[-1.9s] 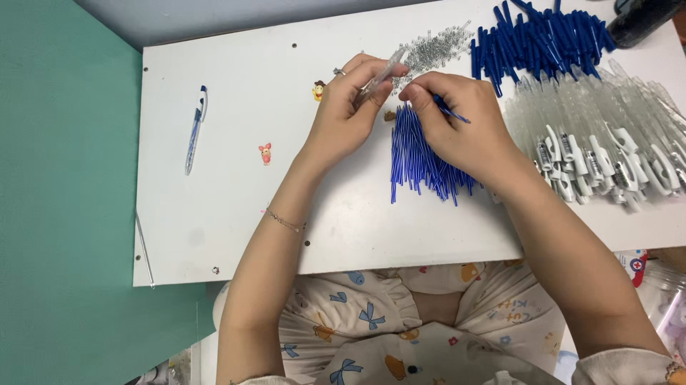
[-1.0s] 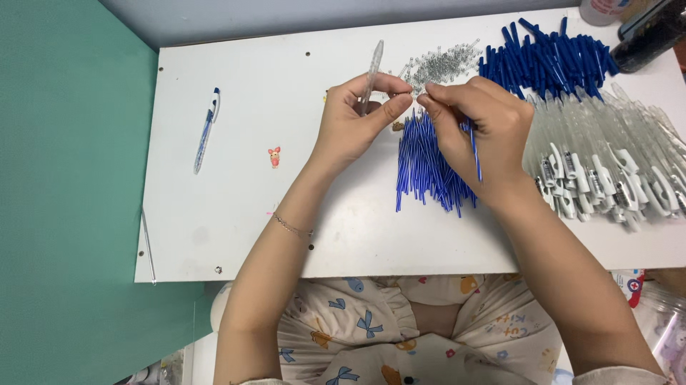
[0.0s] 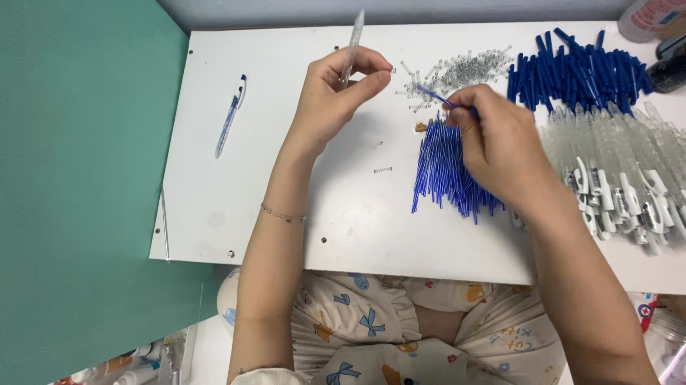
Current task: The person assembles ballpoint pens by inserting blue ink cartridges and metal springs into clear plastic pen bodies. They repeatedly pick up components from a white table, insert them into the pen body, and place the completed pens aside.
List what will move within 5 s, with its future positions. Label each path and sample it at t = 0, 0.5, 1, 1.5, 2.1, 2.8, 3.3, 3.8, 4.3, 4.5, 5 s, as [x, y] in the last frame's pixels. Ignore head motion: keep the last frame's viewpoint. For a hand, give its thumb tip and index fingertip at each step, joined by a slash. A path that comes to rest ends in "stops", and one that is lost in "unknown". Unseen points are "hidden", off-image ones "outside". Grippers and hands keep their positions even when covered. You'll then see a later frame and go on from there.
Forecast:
clear pen body with white clip: [349, 58] [356, 60] [370, 74] [317, 51] [322, 56] [398, 77] [419, 95] [451, 97] [448, 125] [449, 128] [456, 139]
thin blue ink cartridge: [452, 106] [456, 78] [448, 92] [420, 108] [411, 114] [453, 93] [461, 91] [449, 98] hidden hidden hidden
dark blue pen plunger: hidden hidden hidden [463, 124] [455, 131] [507, 114] [531, 102] [558, 92] [551, 78] [553, 72] [540, 79]
small metal spring: [392, 71] [397, 75] [405, 88] [385, 90] [376, 94] hidden hidden hidden hidden hidden hidden
left hand: [386, 74]/[386, 74] [391, 79]/[391, 78] [399, 94]/[403, 93] [324, 47]/[314, 42] [333, 50]/[320, 45] [406, 76]/[398, 62] [425, 95]/[412, 99] [413, 82]/[418, 71] [450, 125]/[468, 120] [451, 128]/[479, 123] [458, 138]/[488, 136]
right hand: [460, 112]/[454, 107] [502, 86]/[480, 74] [475, 94]/[459, 87] [432, 118]/[424, 109] [426, 123]/[419, 116] [460, 94]/[464, 83] [482, 79]/[484, 79] [504, 66]/[507, 63] [559, 53]/[540, 20] [568, 58]/[556, 14] [544, 63]/[543, 28]

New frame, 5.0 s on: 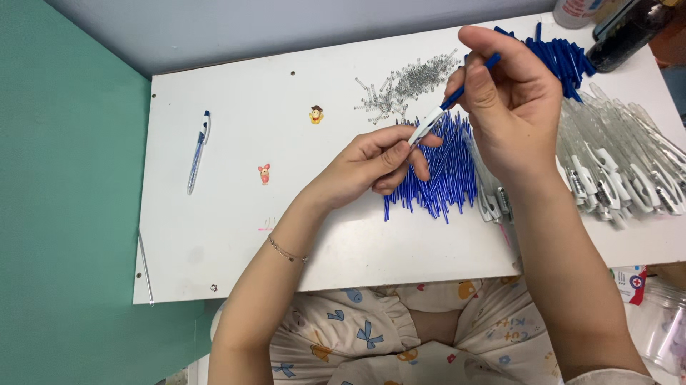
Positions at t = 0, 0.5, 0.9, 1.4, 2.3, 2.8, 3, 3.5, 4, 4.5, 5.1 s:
clear pen body with white clip: [408, 147] [412, 149] [412, 148] [418, 153] [419, 152] [424, 159] [427, 160] [429, 161] [425, 157] [430, 159] [432, 155]
dark blue pen plunger: [471, 82] [465, 85] [461, 88] [461, 96] [461, 97] [453, 110] [456, 113] [455, 116] [453, 110] [467, 117] [464, 100]
left hand: [408, 146]/[439, 140] [412, 149]/[443, 145] [413, 147]/[445, 144] [418, 151]/[451, 147] [420, 150]/[452, 143] [425, 155]/[456, 153] [427, 157]/[457, 156] [429, 160]/[459, 158] [426, 157]/[456, 152] [432, 158]/[464, 151] [432, 155]/[463, 146]
right hand: [470, 68]/[465, 36] [459, 76]/[455, 38] [453, 83]/[450, 40] [458, 94]/[472, 72] [455, 95]/[469, 74] [444, 112]/[459, 95] [448, 110]/[464, 94] [442, 115]/[459, 105] [442, 107]/[458, 99] [465, 116]/[487, 96] [456, 94]/[475, 75]

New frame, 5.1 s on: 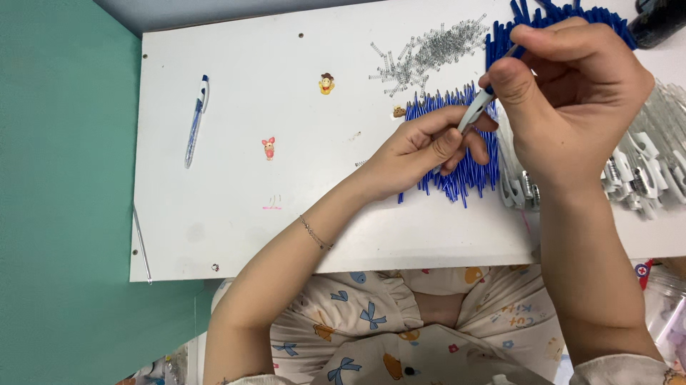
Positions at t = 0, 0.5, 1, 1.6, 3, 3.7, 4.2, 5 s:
clear pen body with white clip: [458, 133] [454, 133] [456, 134] [455, 132] [447, 119] [447, 119] [446, 114] [452, 122]
dark blue pen plunger: [504, 70] [496, 67] [501, 68] [508, 60] [507, 54] [500, 61] [515, 46] [522, 67]
left hand: [460, 133]/[493, 124] [456, 132]/[489, 124] [459, 136]/[492, 125] [458, 133]/[491, 126] [448, 120]/[478, 112] [448, 127]/[461, 96] [446, 119]/[460, 88] [451, 129]/[470, 92]
right hand: [496, 62]/[520, 40] [486, 61]/[511, 49] [495, 55]/[519, 49] [502, 48]/[521, 40] [503, 40]/[517, 38] [493, 40]/[506, 49] [524, 28]/[531, 26] [531, 52]/[544, 50]

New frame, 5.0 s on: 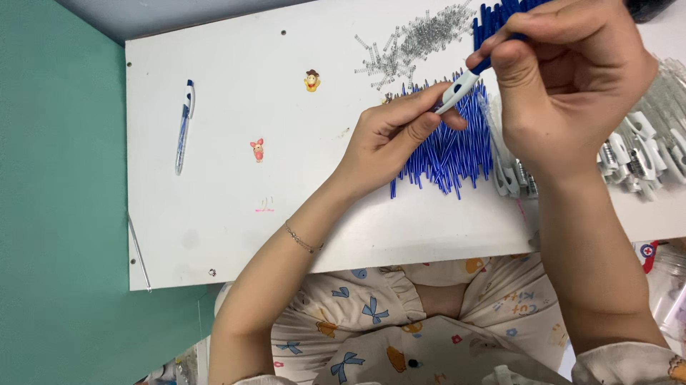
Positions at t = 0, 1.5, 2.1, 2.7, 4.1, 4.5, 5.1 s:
clear pen body with white clip: [435, 113] [417, 112] [411, 112] [410, 110] [433, 117] [431, 116] [420, 110]
dark blue pen plunger: [498, 53] [535, 40] [535, 42] [528, 40] [481, 46] [474, 45] [465, 44]
left hand: [434, 121]/[451, 81] [437, 119]/[449, 83] [436, 118]/[449, 83] [438, 117]/[451, 79] [432, 116]/[474, 100] [436, 118]/[470, 94] [423, 110]/[446, 90]
right hand: [505, 37]/[521, 34] [560, 22]/[560, 12] [560, 23]/[560, 13] [547, 24]/[546, 16] [497, 30]/[469, 30] [483, 40]/[479, 45] [453, 41]/[452, 49]

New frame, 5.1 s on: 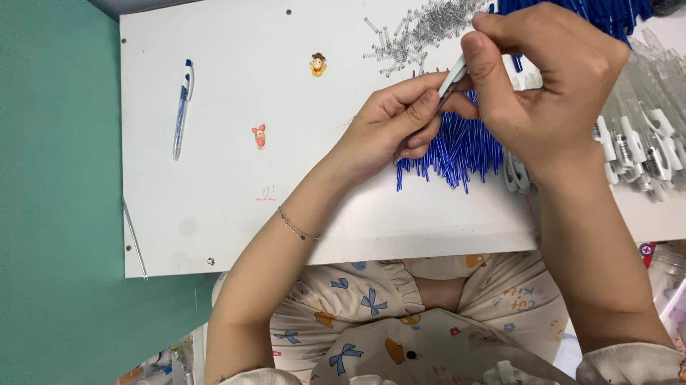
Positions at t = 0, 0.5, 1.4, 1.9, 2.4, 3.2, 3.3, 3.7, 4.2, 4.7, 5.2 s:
clear pen body with white clip: [439, 98] [444, 86] [178, 90] [181, 103] [183, 116] stops
thin blue ink cartridge: hidden hidden hidden hidden hidden [614, 65] [614, 67] [636, 53] [517, 22] outside [380, 107]
clear pen body with white clip: hidden hidden hidden hidden hidden hidden hidden hidden [518, 17] outside [377, 107]
dark blue pen plunger: hidden hidden hidden hidden hidden hidden hidden hidden [504, 29] outside [443, 57]
small metal spring: hidden hidden hidden hidden hidden hidden hidden hidden hidden [408, 60] [356, 120]
left hand: [435, 99]/[460, 78] [428, 84]/[461, 78] [183, 92]/[175, 83] [198, 118]/[164, 89] [382, 82]/[387, 63] [380, 65]/[375, 67] [373, 61]/[372, 67] [376, 75]/[377, 69] [384, 67]/[385, 65] [401, 62]/[405, 56] [356, 137]/[364, 122]
right hand: [474, 24]/[472, 33] [466, 34]/[467, 18] [443, 49]/[451, 12] [458, 76]/[458, 74] [433, 120]/[446, 127] [596, 93]/[617, 84] [597, 94]/[613, 86] [610, 82]/[629, 102] [511, 51]/[541, 61] [500, 6]/[514, 35] [366, 123]/[371, 95]

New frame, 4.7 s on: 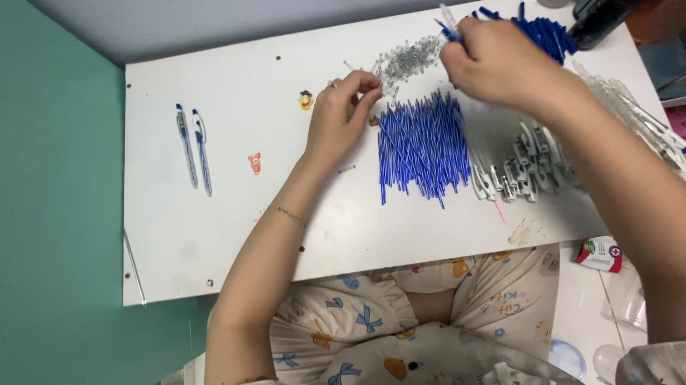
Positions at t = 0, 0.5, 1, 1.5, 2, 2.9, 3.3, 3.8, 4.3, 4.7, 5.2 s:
thin blue ink cartridge: [451, 37] [362, 128] [385, 128] [400, 118] [395, 119] [386, 137] [387, 138] [401, 121] [427, 102] [432, 94] [422, 95]
clear pen body with white clip: [457, 34] [360, 128] [379, 129] [394, 122] [393, 124] [396, 154] [397, 153] [400, 132] [419, 122] [419, 113] [416, 107]
dark blue pen plunger: [450, 37] [411, 86] [374, 132] [382, 122] [378, 119] [365, 142] [364, 142] [375, 110] [404, 76] [416, 72] [436, 73]
small metal spring: [383, 90] [342, 141] [351, 140] [357, 134] [361, 124] [367, 100] [372, 109] [402, 98] [431, 94] [437, 87] hidden
small metal spring: hidden hidden [345, 142] [334, 151] [334, 174] [334, 174] [334, 174] [334, 174] hidden hidden hidden
left hand: [378, 92]/[380, 87] [343, 155]/[349, 142] [344, 145]/[351, 140] [329, 158]/[334, 162] [357, 119]/[360, 127] [362, 94]/[366, 95] [365, 102]/[369, 100] [364, 99]/[377, 80] [415, 146]/[409, 109] [414, 149]/[419, 124] [409, 143]/[417, 93]
right hand: [452, 46]/[466, 68] [351, 142]/[354, 119] [364, 135]/[363, 143] [371, 125]/[371, 135] [367, 127]/[393, 138] [358, 150]/[363, 173] [359, 150]/[364, 174] [372, 120]/[365, 143] [398, 84]/[381, 96] [407, 75]/[408, 104] [396, 98]/[420, 80]

